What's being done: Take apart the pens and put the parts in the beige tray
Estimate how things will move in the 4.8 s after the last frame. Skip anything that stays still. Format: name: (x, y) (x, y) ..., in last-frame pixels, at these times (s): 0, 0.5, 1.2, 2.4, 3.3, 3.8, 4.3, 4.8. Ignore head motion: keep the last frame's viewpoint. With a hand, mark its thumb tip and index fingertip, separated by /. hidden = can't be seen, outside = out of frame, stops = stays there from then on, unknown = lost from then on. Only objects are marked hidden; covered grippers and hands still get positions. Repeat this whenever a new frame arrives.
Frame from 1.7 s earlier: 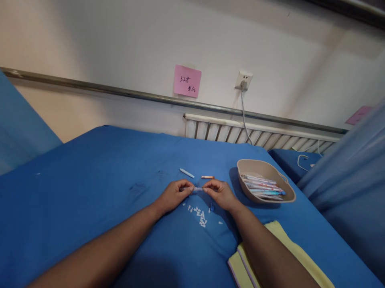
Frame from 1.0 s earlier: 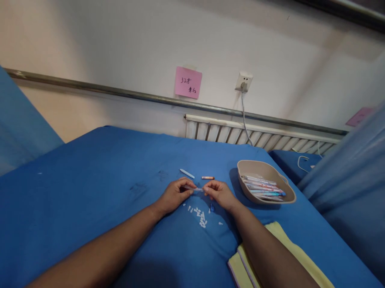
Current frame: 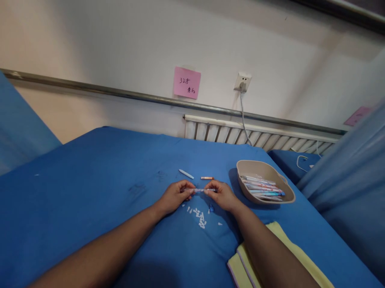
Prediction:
light blue pen barrel: (186, 174) (186, 174) (186, 174) (186, 174) (188, 174) (187, 178) (186, 194) (190, 196)
orange and white pen top: (207, 178) (207, 178) (207, 178) (207, 178) (207, 178) (205, 180) (202, 197) (200, 193)
left hand: (196, 191)/(195, 190) (194, 185)/(192, 180) (192, 182)/(192, 185) (196, 195)/(195, 183) (183, 175)/(185, 170) (187, 178)/(187, 177) (185, 195)/(186, 196) (189, 197)/(190, 198)
right hand: (204, 191)/(204, 192) (205, 190)/(205, 192) (205, 189)/(205, 192) (205, 193)/(202, 190) (242, 178)/(237, 177) (207, 180)/(205, 180) (205, 192)/(204, 191) (205, 190)/(205, 189)

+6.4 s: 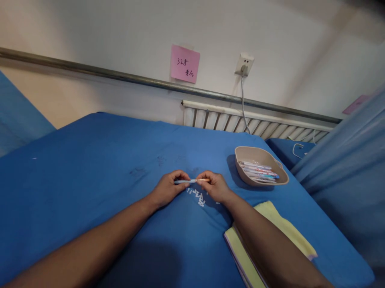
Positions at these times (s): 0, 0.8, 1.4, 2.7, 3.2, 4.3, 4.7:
light blue pen barrel: (186, 182) (186, 175) (179, 174) (183, 181) stops
orange and white pen top: (203, 180) (195, 167) (187, 166) (193, 175) (193, 175) (194, 181) (192, 179)
small blue pen cap: (209, 189) (209, 189) (210, 181) hidden hidden hidden hidden
left hand: (191, 184)/(190, 182) (190, 177)/(192, 172) (189, 176)/(186, 177) (191, 183)/(189, 187) stops
right hand: (198, 182)/(196, 182) (213, 172)/(213, 175) (211, 183)/(209, 180) (203, 180)/(204, 183) (209, 171)/(209, 173) (202, 177)/(203, 180) (208, 174)/(207, 171)

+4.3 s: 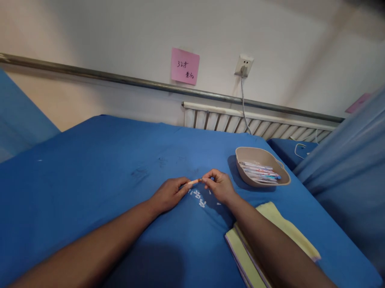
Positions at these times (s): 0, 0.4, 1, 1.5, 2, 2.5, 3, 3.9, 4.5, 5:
light blue pen barrel: (185, 186) (184, 185) (184, 185) (184, 187) (185, 185) (184, 188) (216, 175) hidden hidden hidden
orange and white pen top: (195, 182) (193, 180) (193, 180) (194, 183) (194, 181) (191, 182) (228, 172) hidden hidden hidden
left hand: (193, 185)/(192, 191) (192, 184)/(191, 190) (192, 184)/(193, 189) (193, 186)/(192, 192) (194, 185)/(194, 189) (191, 189)/(194, 173) (190, 187)/(189, 166) (188, 178)/(188, 172) (189, 183)/(191, 180) (186, 167)/(191, 166)
right hand: (203, 178)/(204, 181) (208, 175)/(208, 172) (209, 170)/(209, 173) (203, 175)/(205, 178) (201, 179)/(199, 176) (197, 189)/(190, 177) (230, 173)/(228, 173) (265, 166)/(263, 162) (223, 197)/(217, 196) (222, 156)/(221, 137)

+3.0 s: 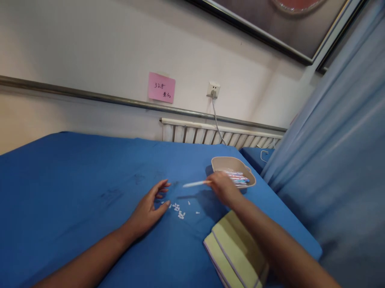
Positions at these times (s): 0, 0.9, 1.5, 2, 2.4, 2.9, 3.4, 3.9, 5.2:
beige tray: (234, 171) (234, 171) (234, 171) (234, 171) (234, 171) (234, 171) (234, 171) (224, 173) (178, 161)
light blue pen barrel: (191, 185) hidden hidden hidden hidden hidden hidden hidden (143, 215)
orange and white pen top: (206, 182) hidden hidden hidden hidden hidden hidden hidden (145, 245)
bunch of pastel pens: (236, 178) (236, 178) (236, 178) (236, 178) (236, 178) (236, 178) (236, 178) (223, 176) (173, 195)
left hand: (169, 201)/(168, 181) (168, 193)/(168, 188) (168, 198)/(171, 196) (165, 182)/(170, 181) (169, 160)/(124, 128) (150, 140)/(105, 109) (160, 147)/(143, 121) (189, 177)/(186, 170) (155, 165)/(158, 156)
right hand: (207, 183)/(206, 184) (238, 174)/(236, 171) (202, 207)/(196, 207) (198, 168)/(196, 151) (230, 150)/(270, 129) (221, 149)/(240, 129) (225, 153)/(226, 141) (239, 171)/(237, 171) (171, 185)/(175, 178)

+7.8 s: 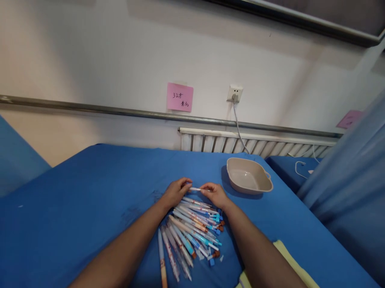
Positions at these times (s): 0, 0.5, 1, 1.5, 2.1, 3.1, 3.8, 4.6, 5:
white patterned pen: (196, 189) (195, 188) (195, 187) (188, 180) (187, 181) hidden hidden hidden hidden
thin white ink refill: hidden hidden hidden (195, 181) (202, 187) (204, 184) stops
pink patterned pen: (202, 195) (202, 195) (202, 195) (202, 195) (202, 195) (198, 187) (197, 188) (192, 183) (191, 184)
left hand: (192, 186)/(194, 184) (192, 187)/(192, 178) (190, 183)/(193, 182) (184, 177)/(184, 176) (187, 179)/(187, 176) (192, 192)/(194, 180) (194, 184)/(192, 192) (189, 186)/(187, 188) (194, 189)/(193, 190)
right hand: (201, 191)/(200, 191) (202, 190)/(201, 190) (201, 190)/(201, 190) (211, 185)/(211, 187) (207, 189)/(208, 188) (205, 192)/(203, 192) (203, 191)/(201, 190) (212, 188)/(213, 189) (205, 192)/(206, 193)

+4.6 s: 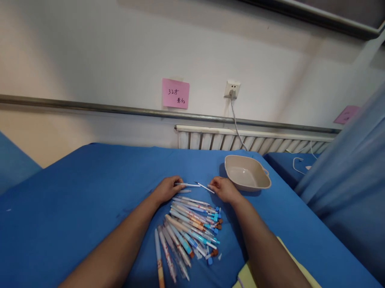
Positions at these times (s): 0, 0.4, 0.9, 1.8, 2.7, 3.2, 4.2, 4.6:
thin white ink refill: (192, 185) (195, 189) (201, 188) stops
translucent patterned pen: (194, 201) (194, 201) (194, 201) (193, 200) (195, 187) (191, 185) (193, 192) (193, 192)
left hand: (186, 186)/(184, 188) (191, 188)/(190, 189) (186, 186)/(187, 185) (184, 184)/(186, 179) (190, 185)/(192, 178) (183, 178)/(180, 185) (191, 195)/(192, 194) (190, 190)/(191, 188)
right hand: (210, 187)/(211, 188) (202, 191)/(203, 191) (210, 190)/(211, 189) (201, 203)/(197, 202) (202, 188)/(203, 189) (209, 186)/(209, 188) (218, 188)/(217, 189) (205, 204)/(206, 199)

